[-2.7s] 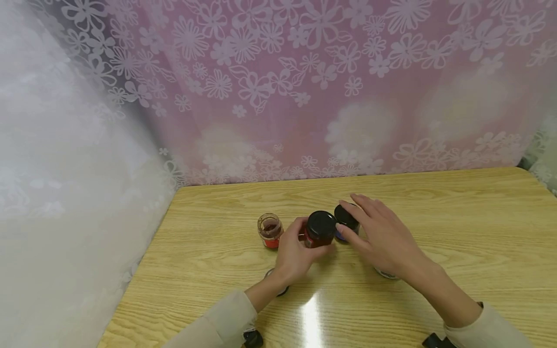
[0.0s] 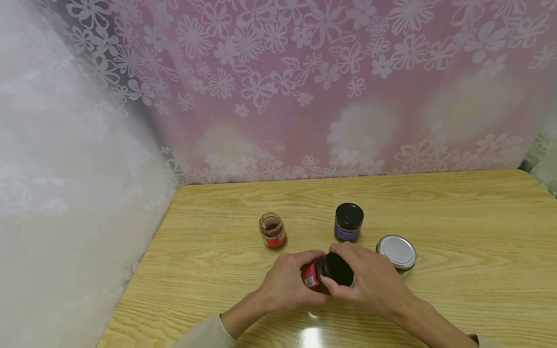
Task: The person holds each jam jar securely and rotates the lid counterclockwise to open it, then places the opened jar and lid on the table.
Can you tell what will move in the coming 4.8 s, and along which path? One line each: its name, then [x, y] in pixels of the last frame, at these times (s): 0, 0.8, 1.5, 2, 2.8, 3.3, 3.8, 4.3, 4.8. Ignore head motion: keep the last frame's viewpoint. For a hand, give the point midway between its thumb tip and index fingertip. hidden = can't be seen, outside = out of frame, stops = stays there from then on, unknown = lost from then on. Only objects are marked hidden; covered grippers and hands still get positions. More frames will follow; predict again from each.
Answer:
dark jam jar with red label: [320, 275] [324, 284] [319, 285] stops
black jar lid with white inside: [339, 270] [344, 279] [338, 281] [336, 274] [336, 281] [335, 277] [336, 278] [338, 284] [337, 279]
left hand: [336, 278] [343, 286] [337, 289] [334, 288] stops
right hand: [331, 265] [332, 277] [329, 281] [333, 275] [332, 282] [335, 276] [332, 282] [332, 285] [337, 279]

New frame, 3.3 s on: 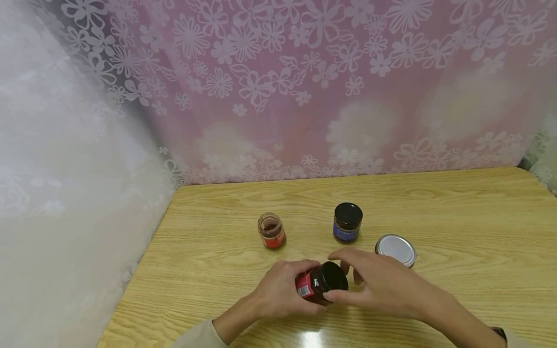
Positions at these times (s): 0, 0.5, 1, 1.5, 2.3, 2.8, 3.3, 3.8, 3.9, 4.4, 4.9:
dark jam jar with red label: [315, 284] [316, 285] [316, 289] [314, 286] [313, 260] [312, 248] [314, 245] [315, 242] [315, 241] [315, 236] [314, 234]
black jar lid with white inside: [334, 277] [335, 278] [337, 284] [336, 279] [344, 271] [343, 277] [342, 279] [340, 280] [339, 280] stops
left hand: [331, 290] [331, 290] [334, 292] [331, 289] [324, 262] [323, 250] [324, 247] [325, 241] [326, 240] [325, 236] [324, 234]
right hand: [334, 276] [331, 282] [331, 285] [336, 280] [344, 271] [342, 277] [342, 280] [339, 280] stops

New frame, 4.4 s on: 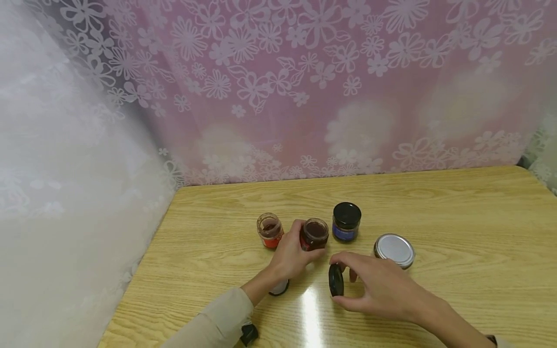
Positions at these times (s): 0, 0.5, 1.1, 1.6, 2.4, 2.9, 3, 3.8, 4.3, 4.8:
black jar lid with white inside: [336, 279] [334, 278] [333, 271] [332, 267] [333, 265] [331, 267] [330, 269] [323, 277] [321, 280] [320, 282]
left hand: [324, 236] [323, 234] [323, 232] [322, 228] [311, 245] [313, 263] [314, 265] [315, 279] [312, 280] [310, 279]
right hand: [336, 280] [334, 278] [334, 270] [332, 266] [334, 263] [333, 266] [333, 268] [326, 275] [324, 279] [323, 281]

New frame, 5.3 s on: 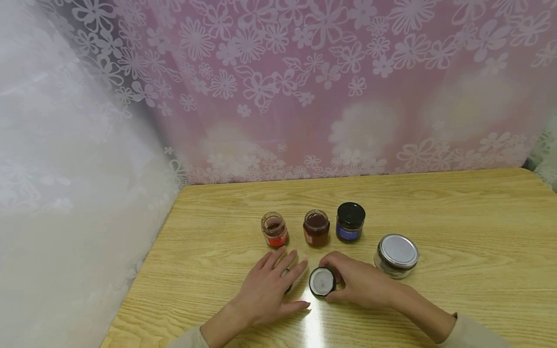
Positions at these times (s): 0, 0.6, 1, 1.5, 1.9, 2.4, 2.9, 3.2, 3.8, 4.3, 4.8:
left hand: [313, 281] [314, 284] [312, 283] [310, 282] [313, 276] [315, 269] [324, 255] [329, 250] [346, 242] [354, 243] [352, 241]
right hand: [328, 283] [328, 284] [327, 284] [324, 281] [329, 272] [342, 257] [357, 243] [364, 237] [374, 235] stops

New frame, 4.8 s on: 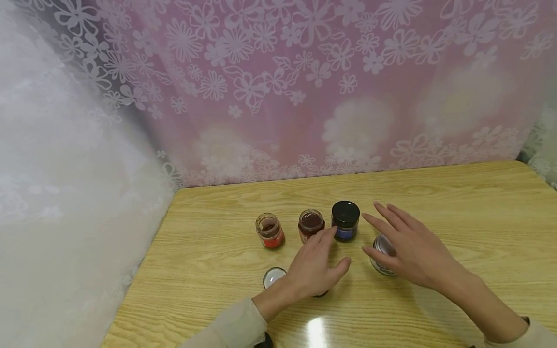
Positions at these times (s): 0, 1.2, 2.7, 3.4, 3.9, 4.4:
jam jar with blue label: [345, 225] [345, 225] [347, 227] [350, 237] [343, 243] [336, 251]
black lid of blue-label jar: [346, 213] [346, 213] [347, 215] [354, 226] [351, 232] [352, 243]
left hand: [348, 240] [343, 222] [353, 223] [359, 234] [353, 242] [347, 252]

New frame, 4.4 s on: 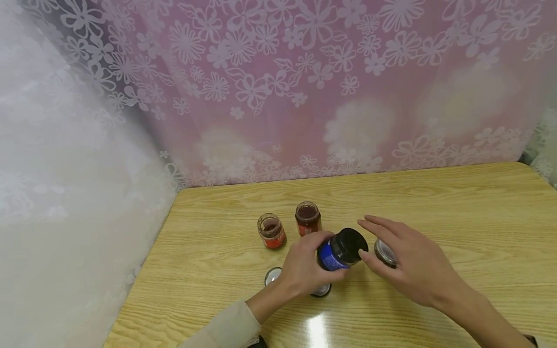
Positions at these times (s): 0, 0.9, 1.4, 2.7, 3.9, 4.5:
jam jar with blue label: [337, 252] [334, 269] [332, 274] [337, 281] [334, 286] [327, 280]
black lid of blue-label jar: [352, 244] [354, 261] [352, 268] [356, 271] [350, 276] [344, 271]
left hand: [348, 253] [343, 266] [343, 273] [350, 286] [354, 288] [342, 279]
right hand: [364, 237] [349, 256] [347, 261] [348, 265] [340, 264] [343, 264]

